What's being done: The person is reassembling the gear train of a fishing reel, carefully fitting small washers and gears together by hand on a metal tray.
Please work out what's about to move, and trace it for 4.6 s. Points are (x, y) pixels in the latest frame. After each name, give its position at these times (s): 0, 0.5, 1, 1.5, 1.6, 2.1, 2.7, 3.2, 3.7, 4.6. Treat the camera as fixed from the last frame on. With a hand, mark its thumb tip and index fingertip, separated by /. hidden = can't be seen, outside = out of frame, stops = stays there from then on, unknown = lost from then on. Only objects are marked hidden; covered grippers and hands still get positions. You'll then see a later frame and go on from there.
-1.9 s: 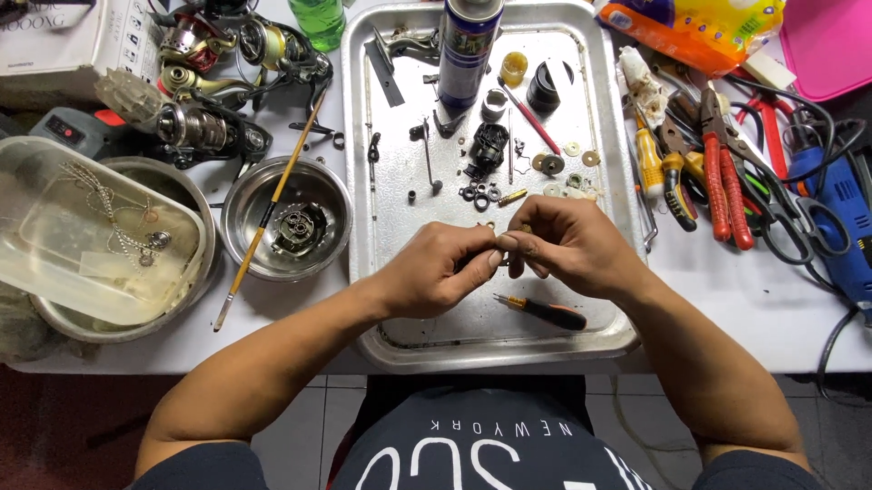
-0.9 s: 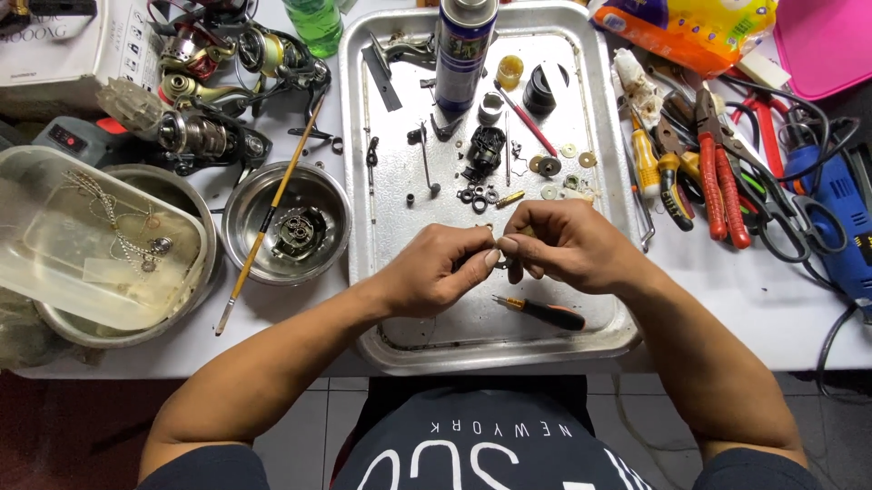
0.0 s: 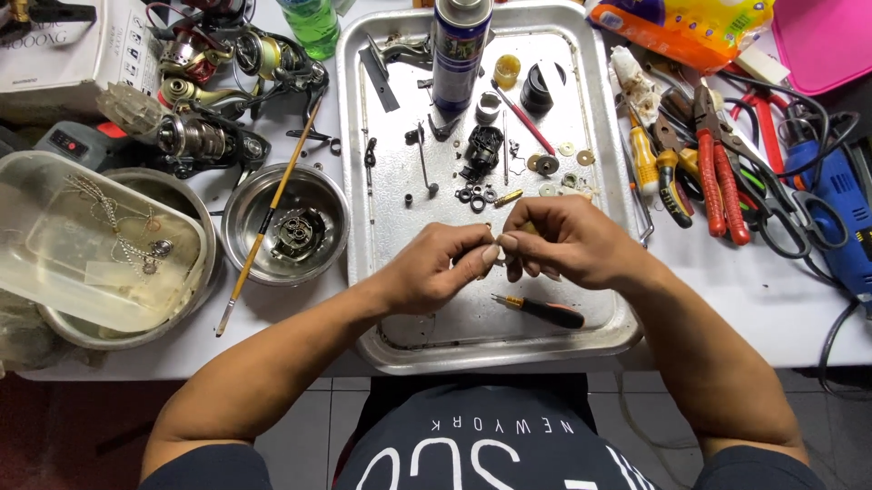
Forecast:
small flat silver metal reel part: (496, 253) (498, 251) (497, 246) (497, 247) (496, 244) (485, 232) (489, 243) (490, 240) (490, 245) (489, 250)
left hand: (498, 248)/(500, 270) (501, 248)/(494, 273) (493, 240)/(484, 270) (495, 240)/(492, 265) (490, 237)/(484, 267) (475, 221)/(475, 247) (488, 236)/(477, 266) (490, 240)/(478, 272) (489, 237)/(474, 269) (488, 239)/(481, 266)
right hand: (505, 241)/(507, 253) (501, 242)/(507, 254) (508, 242)/(507, 248) (502, 240)/(504, 250) (505, 240)/(505, 249) (533, 209)/(522, 215) (497, 244)/(490, 239) (490, 260)/(495, 250) (493, 254)/(499, 251) (495, 258)/(500, 260)

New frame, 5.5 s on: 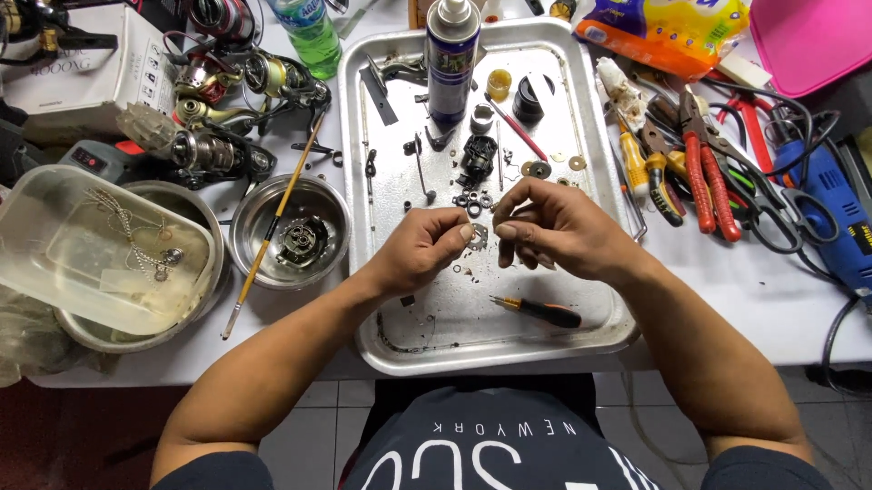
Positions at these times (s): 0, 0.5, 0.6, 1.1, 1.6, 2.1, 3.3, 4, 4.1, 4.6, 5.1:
small flat silver metal reel part: (478, 237) (478, 245) (475, 246) (486, 266) (496, 271) (479, 206) (488, 232) (493, 233) (493, 231) (496, 235) (497, 240)
left hand: (473, 229)/(461, 254) (478, 236)/(471, 259) (475, 235)/(470, 260) (487, 259)/(484, 282) (502, 263)/(493, 287) (480, 195)/(471, 229) (487, 224)/(480, 250) (491, 232)/(483, 259) (492, 232)/(483, 259) (493, 230)/(488, 254) (500, 237)/(493, 262)
right hand: (501, 229)/(493, 224) (483, 241)/(485, 252) (481, 243)/(484, 254) (490, 260)/(495, 278) (500, 264)/(504, 282) (490, 196)/(487, 212) (493, 235)/(494, 250) (492, 254)/(501, 261) stops

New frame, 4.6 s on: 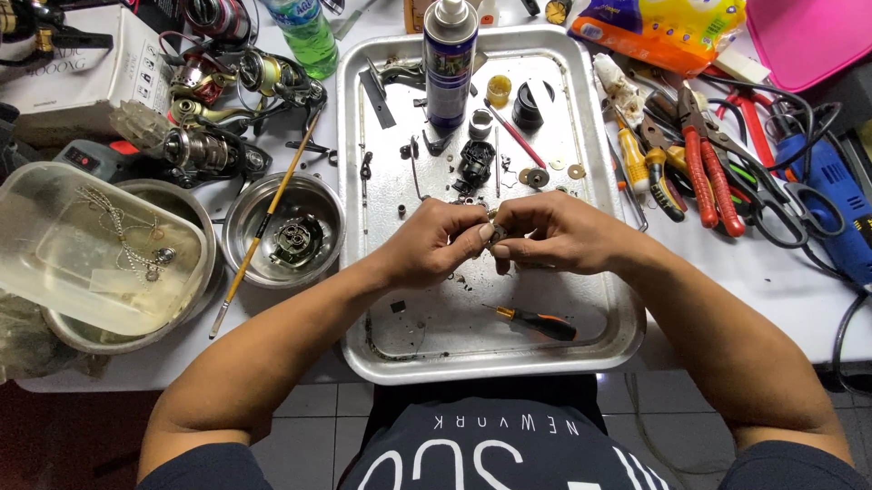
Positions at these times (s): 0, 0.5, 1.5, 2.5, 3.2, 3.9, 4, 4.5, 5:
right hand: (492, 253)/(493, 256) (489, 257)/(494, 260) (490, 256)/(491, 257) (507, 225)/(505, 225) (503, 228)/(501, 238) (495, 243)/(499, 249) (499, 234)/(499, 251) (499, 228)/(499, 251) (517, 190)/(508, 215)

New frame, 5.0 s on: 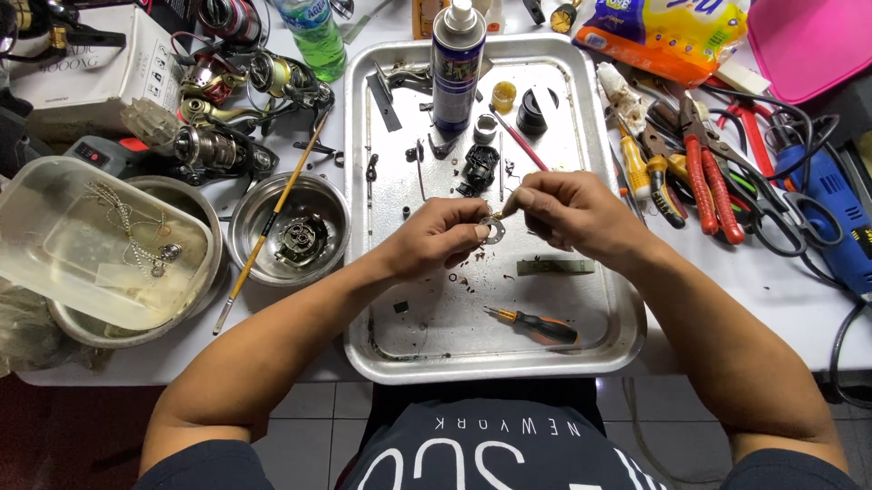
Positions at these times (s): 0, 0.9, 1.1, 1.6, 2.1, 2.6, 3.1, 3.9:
small flat silver metal reel part: (492, 230) (494, 208) (490, 212) (496, 238) (495, 239) (495, 241) (494, 238) (493, 230)
small piece of brown sandpaper: (510, 206) (505, 210) (517, 198) (494, 215) (496, 216) (493, 217) (500, 217) (500, 208)
right hand: (521, 193)/(512, 217) (509, 202)/(505, 212) (521, 194)/(505, 193) (501, 226)/(500, 235) (499, 227)/(501, 241) (496, 230)/(504, 247) (500, 226)/(502, 240) (499, 218)/(502, 234)

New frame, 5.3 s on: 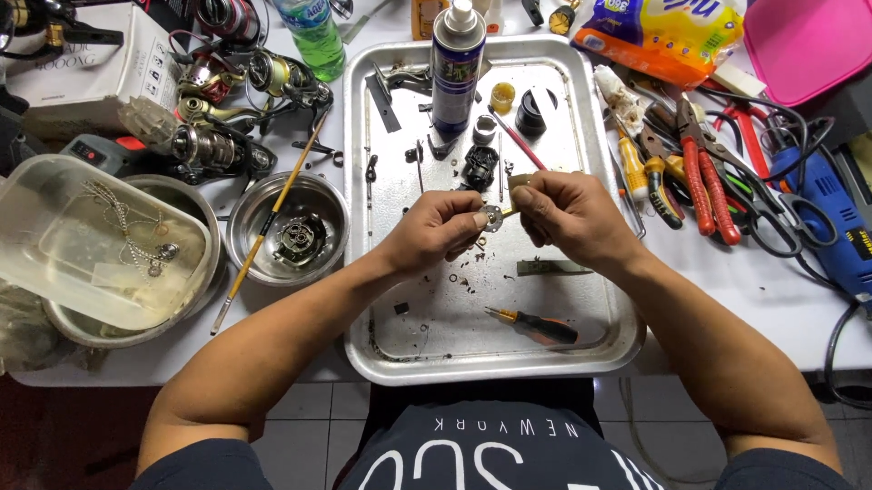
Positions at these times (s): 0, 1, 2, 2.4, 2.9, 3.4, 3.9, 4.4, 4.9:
small flat silver metal reel part: (490, 218) (494, 241) stops
small piece of brown sandpaper: (519, 184) (491, 212) (502, 209) (504, 205) (507, 210) (508, 220) (525, 199) (497, 223) (499, 223)
left hand: (487, 216)/(479, 237) (498, 238)/(486, 254) (495, 234)/(483, 251) (494, 232)/(480, 252) (495, 235)/(483, 253) (496, 241)/(477, 258) (489, 231)/(472, 248) (492, 232)/(481, 252) (488, 230)/(484, 253)
right hand: (511, 191)/(521, 224) (490, 222)/(497, 238) (497, 226)/(501, 243) (496, 222)/(502, 247) (496, 228)/(502, 253) (499, 239)/(498, 263) (520, 207)/(520, 232) (491, 245)/(500, 254) (493, 243)/(499, 247)

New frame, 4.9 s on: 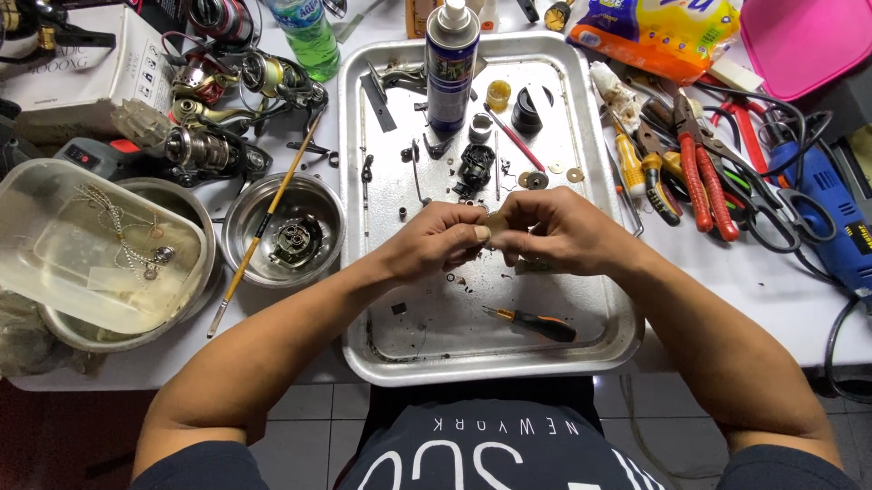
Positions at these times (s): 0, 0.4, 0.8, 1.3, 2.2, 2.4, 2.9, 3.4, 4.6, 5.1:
small piece of brown sandpaper: (496, 222) (513, 200) (501, 216) (503, 208) (495, 216) (494, 216) (508, 196) (499, 212) stops
right hand: (490, 242)/(496, 246) (505, 212)/(507, 212) (500, 232)/(501, 228) (497, 222)/(501, 232) (496, 229)/(505, 234) (496, 231)/(505, 238) (510, 209)/(516, 225) (494, 228)/(505, 240) (493, 222)/(498, 236) (496, 228)/(499, 234)

